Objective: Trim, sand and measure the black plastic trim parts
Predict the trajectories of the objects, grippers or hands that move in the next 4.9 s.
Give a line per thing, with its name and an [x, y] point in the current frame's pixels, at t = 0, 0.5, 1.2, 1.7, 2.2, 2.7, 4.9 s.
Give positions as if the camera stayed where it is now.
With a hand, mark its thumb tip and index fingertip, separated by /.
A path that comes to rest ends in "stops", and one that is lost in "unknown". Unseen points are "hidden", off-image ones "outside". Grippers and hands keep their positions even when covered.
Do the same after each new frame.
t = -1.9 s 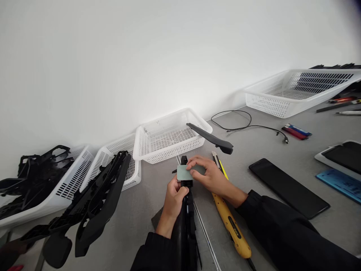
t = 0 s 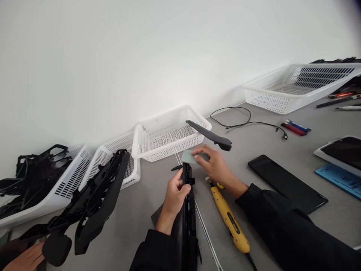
long black plastic trim part: [189, 212] [189, 212] [189, 212] [186, 212] [186, 212] [185, 211] [192, 202]
pale green sandpaper piece: [191, 157] [192, 155] [190, 157] [192, 167] [191, 157] [189, 162] [195, 161]
left hand: [193, 185]/[191, 170] [193, 185]/[191, 169] [193, 186]/[191, 169] [190, 183]/[188, 168] [191, 184]/[188, 167] [191, 183]/[188, 168] [182, 176]/[182, 164]
right hand: [196, 157]/[192, 157] [197, 156]/[193, 156] [195, 158]/[192, 158] [198, 166]/[192, 166] [197, 159]/[193, 157] [197, 163]/[191, 161] [200, 147]/[202, 153]

